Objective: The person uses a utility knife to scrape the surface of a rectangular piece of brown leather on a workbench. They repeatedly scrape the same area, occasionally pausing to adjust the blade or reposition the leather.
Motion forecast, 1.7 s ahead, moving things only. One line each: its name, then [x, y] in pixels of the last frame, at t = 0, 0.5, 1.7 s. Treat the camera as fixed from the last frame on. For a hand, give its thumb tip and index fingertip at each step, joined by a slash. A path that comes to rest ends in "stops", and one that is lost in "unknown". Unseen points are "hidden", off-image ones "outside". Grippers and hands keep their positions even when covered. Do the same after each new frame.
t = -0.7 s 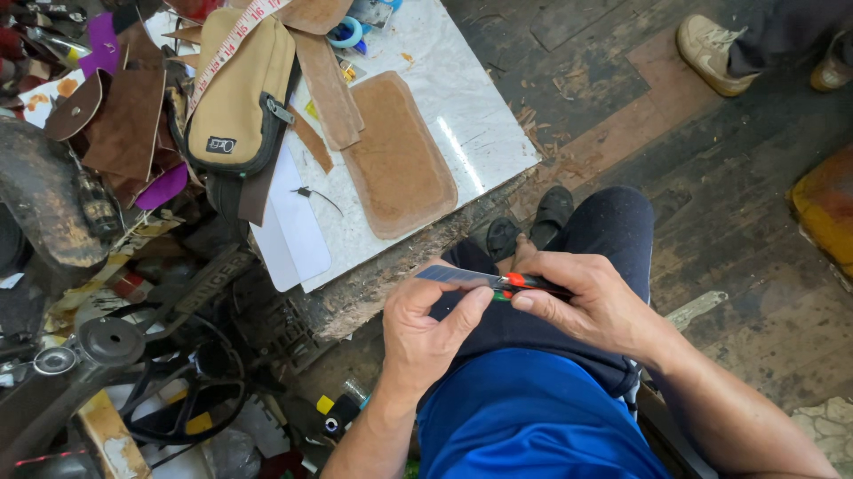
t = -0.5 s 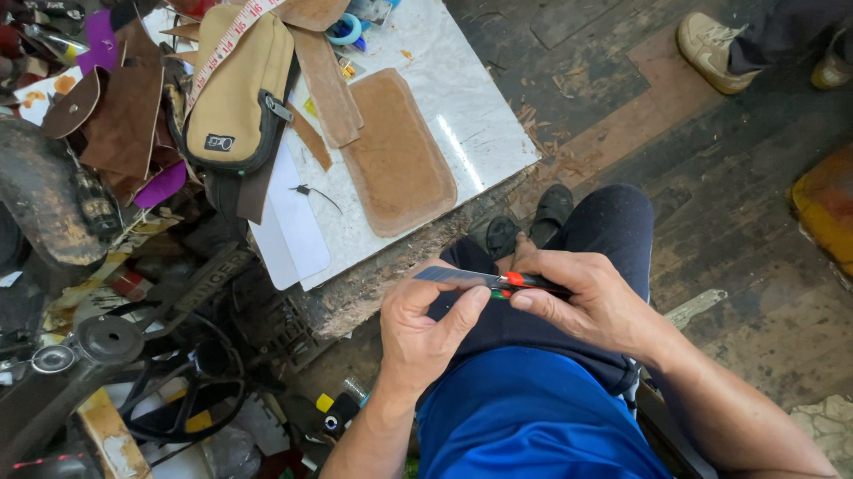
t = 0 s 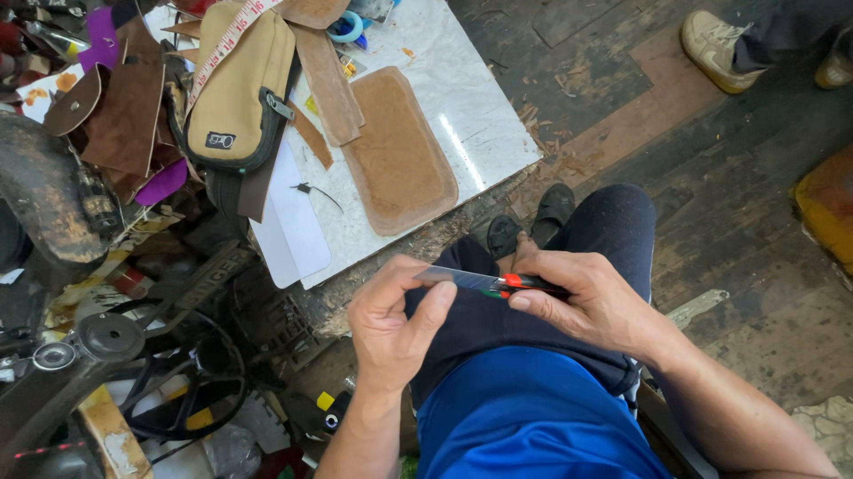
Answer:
left hand: [452, 284]/[448, 280] [421, 279]/[417, 277] [485, 282]/[478, 280]

